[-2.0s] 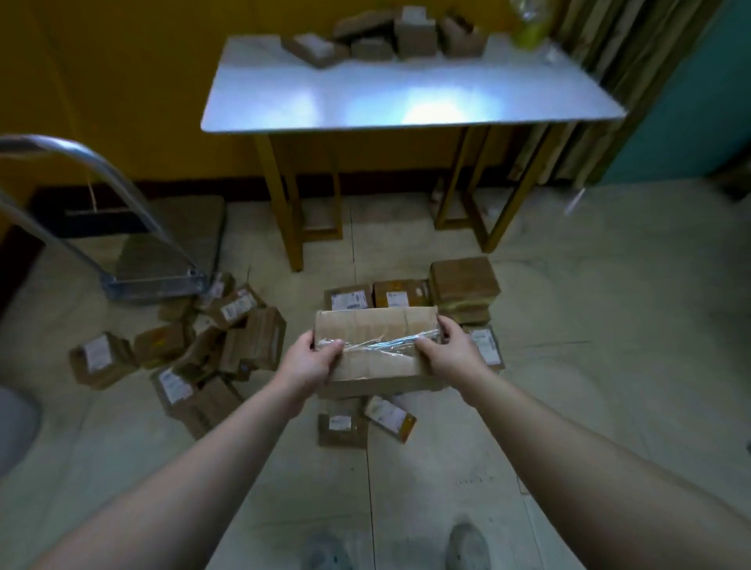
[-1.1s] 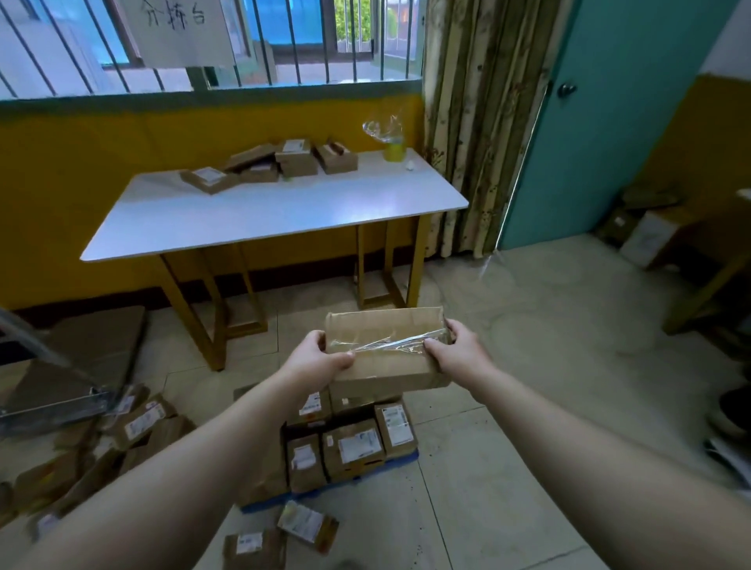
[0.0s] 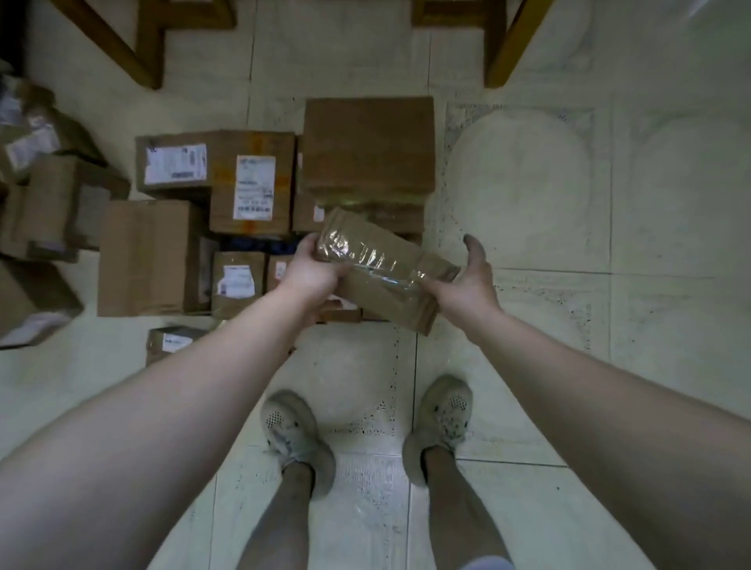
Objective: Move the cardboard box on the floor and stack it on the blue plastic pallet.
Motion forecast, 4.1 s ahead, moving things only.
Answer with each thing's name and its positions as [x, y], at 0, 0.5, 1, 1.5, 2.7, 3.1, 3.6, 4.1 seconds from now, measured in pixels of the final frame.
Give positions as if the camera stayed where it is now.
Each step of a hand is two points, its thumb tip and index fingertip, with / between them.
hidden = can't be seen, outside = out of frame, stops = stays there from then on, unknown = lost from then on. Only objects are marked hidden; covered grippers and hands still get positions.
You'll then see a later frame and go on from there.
oblong cardboard box with clear tape: [385, 270] [391, 261] [394, 255] stops
slim labelled box with yellow tape: [235, 343] [235, 343] [235, 343] [235, 343] [235, 343] [245, 348] [228, 385] [89, 420]
left hand: [351, 265]/[326, 235] [377, 281]/[364, 250] [391, 282]/[377, 256] [331, 286]/[310, 252] [165, 363]/[171, 344] [225, 345]/[224, 335] [203, 370]/[189, 350] [8, 382]/outside
right hand: [419, 275]/[457, 243] [408, 300]/[422, 286] [409, 289]/[421, 278] [395, 282]/[418, 265] [217, 379]/[253, 365] [248, 369]/[284, 357] [246, 404]/[296, 378] [172, 426]/[230, 393]

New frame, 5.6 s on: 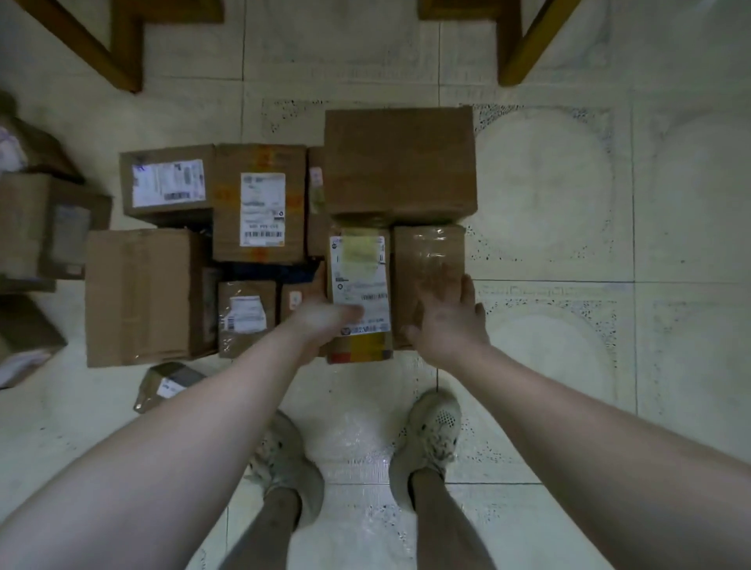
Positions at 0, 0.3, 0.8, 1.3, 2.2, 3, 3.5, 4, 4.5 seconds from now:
small crumpled box with white and yellow label: [167, 388] [167, 388] [167, 388] [167, 388] [167, 388] [177, 402] [112, 447] [30, 470] [139, 397]
left hand: [361, 312]/[355, 283] [371, 301]/[351, 263] [367, 305]/[353, 274] [266, 313]/[243, 269] [35, 439]/[25, 397] [164, 393]/[157, 371] [92, 430]/[79, 401] outside [129, 422]/[130, 354]
right hand: [405, 322]/[419, 269] [403, 331]/[408, 289] [409, 331]/[411, 287] [354, 333]/[370, 287] [170, 437]/[209, 400] [179, 411]/[231, 395] [140, 451]/[182, 429] [63, 497]/[95, 464] [161, 433]/[173, 407]

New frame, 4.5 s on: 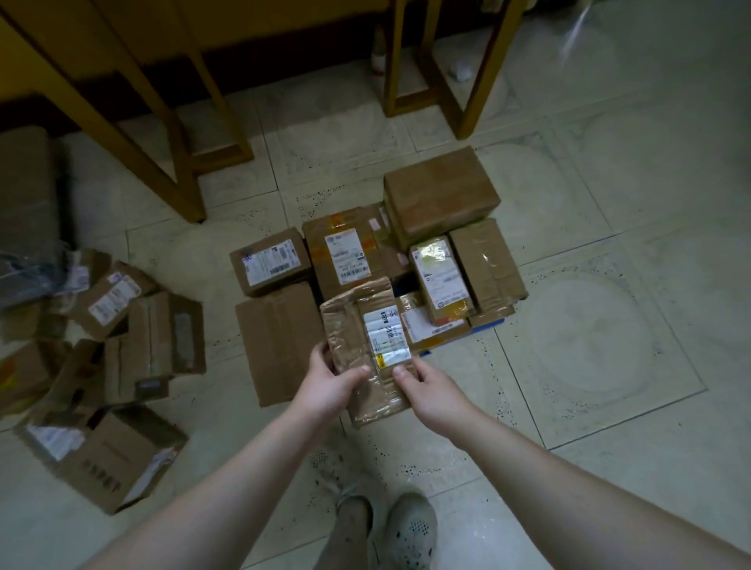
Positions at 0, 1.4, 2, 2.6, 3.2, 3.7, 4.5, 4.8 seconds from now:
small crumpled box with white and yellow label: [368, 350] [371, 223] stops
cardboard box with blue and white label: [167, 335] [167, 335] [167, 335] [167, 335] [167, 335] [169, 332] [27, 351] [37, 356]
left hand: [368, 368]/[338, 340] [357, 242]/[346, 233] [300, 273]/[285, 260] [3, 472]/outside [85, 387]/[77, 376] [136, 346]/[130, 348] outside outside
right hand: [393, 365]/[385, 356] [412, 231]/[408, 200] [383, 239]/[377, 207] [143, 403]/[142, 358] [153, 368]/[176, 345] [155, 356]/[177, 338] outside/[49, 351] outside/[89, 357]

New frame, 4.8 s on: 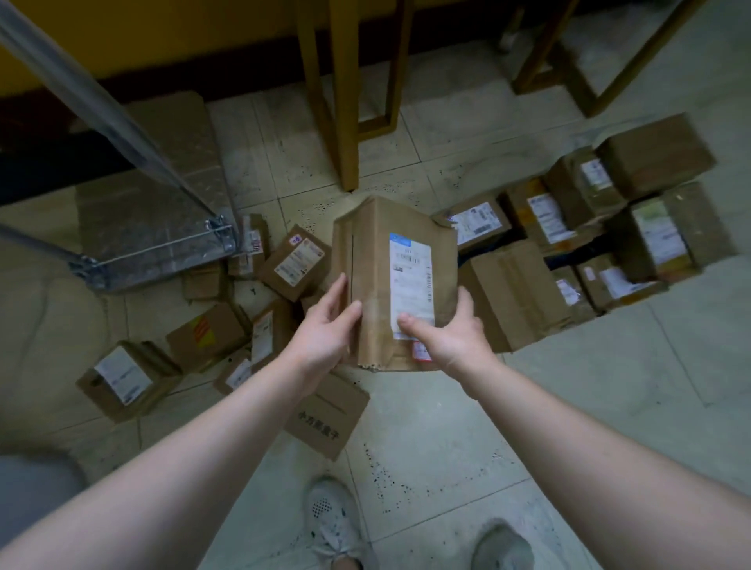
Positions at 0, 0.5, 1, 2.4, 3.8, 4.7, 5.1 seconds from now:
cardboard box with blue and white label: [394, 286] [579, 327] [602, 283] [543, 179] [544, 195] stops
left hand: [361, 298]/[339, 269] [570, 349]/[531, 313] [602, 301]/[559, 279] [533, 197]/[519, 182] [521, 285]/[486, 269] [499, 299]/[460, 278] [408, 326]/[362, 308]
right hand: [398, 314]/[459, 284] [654, 381]/[670, 332] [690, 319]/[695, 277] [589, 203]/[585, 172] [582, 247]/[570, 231] [552, 286]/[540, 270] [489, 283]/[477, 259]

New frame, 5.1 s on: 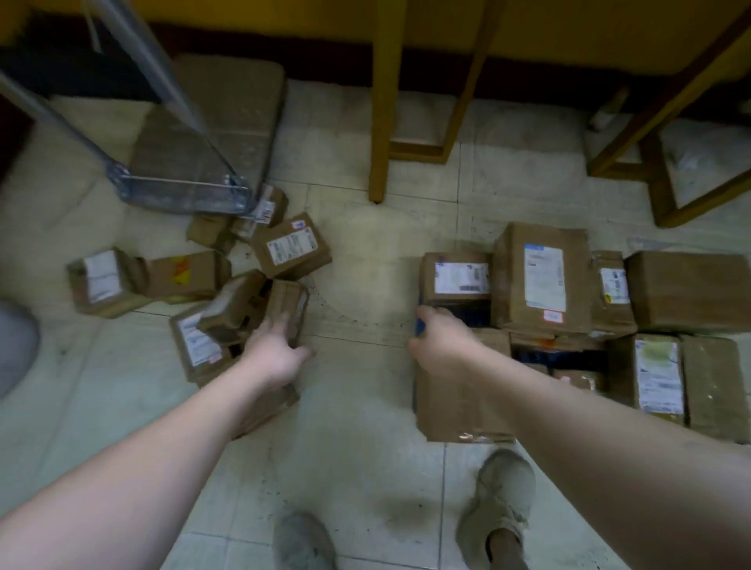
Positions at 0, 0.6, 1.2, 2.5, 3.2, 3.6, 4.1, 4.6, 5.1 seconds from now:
labelled box with red and blue sticker: [291, 247] [291, 247] [291, 247] [296, 212] [443, 258] [454, 249] [467, 275] [462, 283] [466, 282]
left hand: [313, 342]/[284, 305] [168, 308]/[144, 283] [245, 255]/[228, 242] [260, 211]/[265, 190] [423, 274]/[415, 254] [437, 259]/[431, 243] [458, 291]/[446, 279] [457, 296]/[434, 281] [419, 287]/[390, 265]
right hand: [406, 336]/[415, 309] [261, 305]/[281, 277] [299, 257]/[321, 249] [293, 233]/[324, 210] [454, 313]/[494, 273] [501, 291]/[518, 264] [523, 309]/[529, 286] [521, 315]/[528, 287] [508, 310]/[513, 273]

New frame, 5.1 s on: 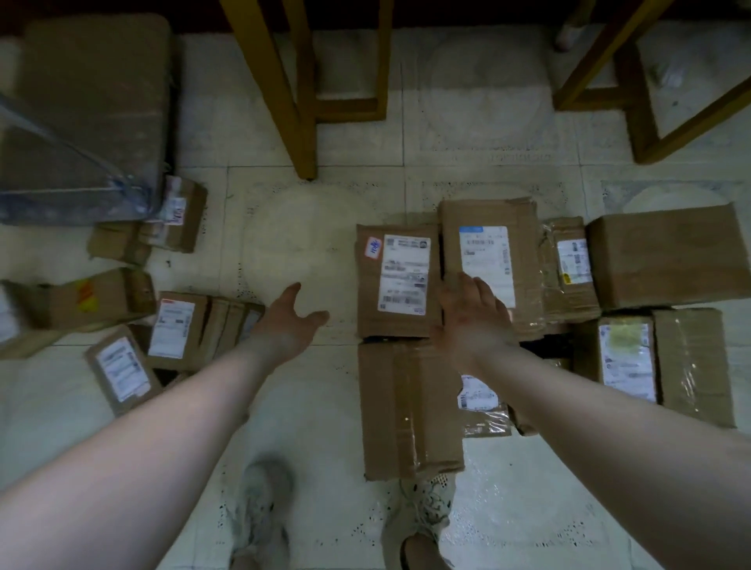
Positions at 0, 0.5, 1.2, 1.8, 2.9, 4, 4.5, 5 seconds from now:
square box with printed Chinese characters: [200, 425] [200, 425] [200, 425] [171, 435] [428, 569] [527, 410] [537, 386] [521, 375]
left hand: [326, 304]/[295, 277] [57, 431]/[41, 393] [62, 469]/[54, 451] [120, 454]/[121, 450] outside/[316, 514] [484, 428]/[479, 417] [515, 411]/[506, 395] [493, 393]/[487, 378]
right hand: [436, 322]/[441, 272] [203, 398]/[225, 344] [142, 433]/[175, 396] [155, 443]/[182, 410] outside [606, 485]/[617, 460] [633, 435]/[640, 385] [606, 419]/[620, 367]

